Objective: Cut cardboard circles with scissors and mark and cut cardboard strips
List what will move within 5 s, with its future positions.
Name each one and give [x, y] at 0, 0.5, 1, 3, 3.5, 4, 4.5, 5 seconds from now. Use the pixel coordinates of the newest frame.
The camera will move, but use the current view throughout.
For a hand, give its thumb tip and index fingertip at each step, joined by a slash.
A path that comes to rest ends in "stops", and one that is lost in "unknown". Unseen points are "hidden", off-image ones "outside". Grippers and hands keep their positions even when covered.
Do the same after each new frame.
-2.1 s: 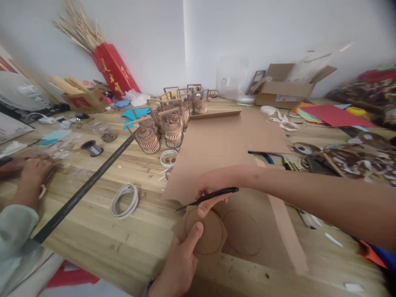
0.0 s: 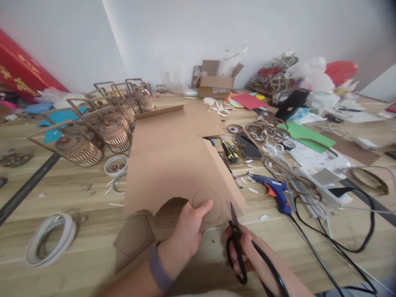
black scissors: [244, 247] [242, 244] [242, 244] [242, 240] [242, 240] [248, 232] [254, 224] [274, 227]
right hand: [239, 229]/[225, 240] [238, 229]/[224, 244] [237, 230]/[226, 244] [239, 220]/[231, 244] [231, 221]/[224, 238] unknown

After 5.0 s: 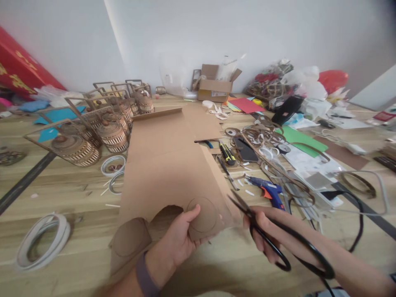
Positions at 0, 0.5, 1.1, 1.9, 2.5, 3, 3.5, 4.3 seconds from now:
black scissors: [269, 229] [263, 234] [247, 226] [242, 215] [234, 206] [226, 201] [220, 201] [211, 201]
large cardboard sheet: [170, 165] [169, 166] [169, 165] [169, 166] [166, 166] [162, 165] [162, 165] [157, 167]
cardboard piece with drawn circle: [202, 215] [200, 217] [202, 217] [199, 219] [197, 220] [194, 220] [189, 222] [183, 228]
left hand: [200, 206]/[213, 208] [198, 203]/[211, 208] [201, 206]/[210, 207] [203, 204]/[202, 201] [201, 205]/[199, 201] [198, 204]/[196, 200] [192, 208]/[189, 207] [186, 217]/[185, 208]
right hand: [247, 212]/[244, 227] [234, 205]/[243, 242] [216, 200]/[228, 227] [212, 193]/[226, 220] [208, 193]/[226, 216] [198, 190]/[220, 211] [196, 201]/[215, 212] [180, 211]/[207, 213]

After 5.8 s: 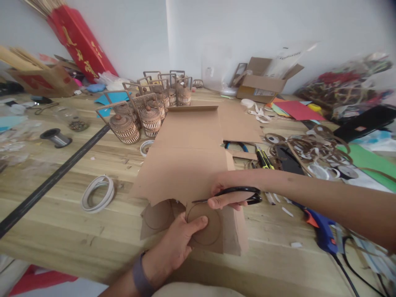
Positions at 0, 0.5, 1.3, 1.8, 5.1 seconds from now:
black scissors: [230, 196] [219, 198] [185, 198] [183, 201] [272, 150]
large cardboard sheet: [191, 158] [188, 156] [185, 154] [184, 156] [225, 114]
cardboard piece with drawn circle: [205, 224] [196, 220] [192, 219] [193, 220] [193, 201]
left hand: [210, 217]/[208, 210] [200, 218]/[200, 211] [193, 216]/[201, 207] [193, 219]/[203, 215] [199, 209]/[188, 193]
right hand: [203, 209]/[229, 210] [199, 212]/[221, 207] [184, 203]/[211, 205] [188, 209]/[211, 206] [250, 158]/[246, 148]

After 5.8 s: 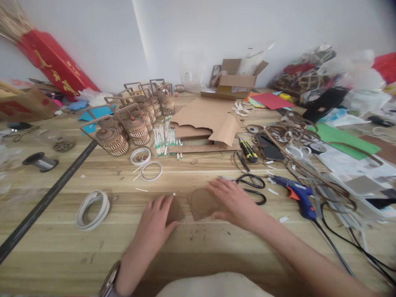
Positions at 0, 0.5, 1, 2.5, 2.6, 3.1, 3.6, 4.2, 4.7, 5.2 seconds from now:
black scissors: [245, 185] [245, 185] [245, 185] [245, 185] [245, 185] [245, 185] [270, 188] [208, 202] [203, 207] [199, 205]
cardboard piece with drawn circle: [171, 208] [172, 188] [173, 188] [170, 201] [169, 202] [165, 205] stops
cardboard piece with drawn circle: [203, 203] [200, 210] [164, 256] [199, 196] [204, 198] [214, 224] [203, 219] [206, 222] [258, 182] [233, 178]
left hand: [169, 218]/[171, 198] [199, 204]/[204, 200] [172, 198]/[171, 175] [165, 211]/[164, 193] [167, 211]/[165, 193] [200, 217]/[202, 223] [192, 214]/[185, 222] [194, 215]/[193, 222] [210, 239]/[216, 227] [198, 232]/[209, 226]
right hand: [216, 208]/[207, 186] [203, 222]/[192, 192] [172, 266]/[171, 251] [207, 195]/[209, 190] [214, 198]/[214, 194] [219, 227]/[218, 222] [277, 198]/[267, 186] [214, 223]/[209, 211] [257, 184]/[256, 185] [235, 179]/[236, 180]

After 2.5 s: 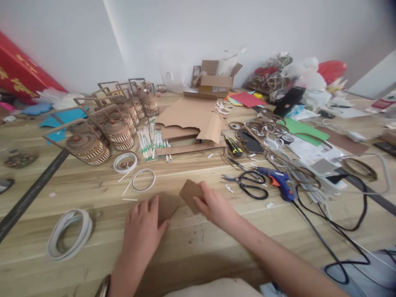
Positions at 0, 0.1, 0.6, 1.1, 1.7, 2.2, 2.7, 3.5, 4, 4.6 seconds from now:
black scissors: [247, 183] [247, 183] [247, 183] [257, 179] [207, 203] [200, 207] [195, 205] [189, 200] [187, 197] [188, 195]
cardboard piece with drawn circle: [163, 206] [162, 207] [157, 212] stops
cardboard piece with drawn circle: [192, 196] [198, 197] [210, 222] [200, 219] [203, 222] [245, 174] [223, 174] [232, 156] [224, 155] [211, 194]
left hand: [159, 218]/[156, 198] [161, 217]/[157, 199] [196, 218]/[199, 223] [188, 216]/[182, 226] [191, 217]/[190, 224] [208, 237]/[213, 224] [196, 232]/[206, 224] [187, 225]/[200, 217] [184, 222]/[197, 214] [204, 203]/[200, 188]
right hand: [201, 194]/[201, 189] [207, 195]/[207, 191] [216, 224]/[214, 219] [262, 187]/[253, 177] [211, 221]/[205, 210] [244, 176]/[243, 178] [225, 174]/[225, 175] [228, 156]/[228, 158] [222, 156]/[223, 157] [215, 198]/[222, 198]

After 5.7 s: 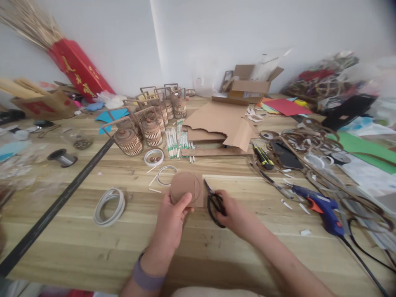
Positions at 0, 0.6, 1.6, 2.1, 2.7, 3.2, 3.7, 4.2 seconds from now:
black scissors: [214, 204] [238, 201] [241, 204] [241, 205] [242, 209] [240, 211] stops
cardboard piece with drawn circle: [185, 189] [208, 193] [211, 215] [212, 215] [206, 200] [206, 201] [207, 202] [208, 205]
left hand: [195, 193]/[184, 188] [222, 198]/[217, 192] [215, 207]/[209, 198] [220, 200]/[217, 199] [209, 185]/[206, 187] [209, 185]/[203, 188] [208, 186]/[203, 189] [207, 188]/[199, 187]
right hand: [220, 212]/[214, 195] [220, 198]/[226, 189] [223, 206]/[224, 192] [222, 206]/[223, 193] [229, 212]/[220, 205] [224, 214]/[222, 213] [235, 213]/[232, 221] [235, 214]/[234, 225]

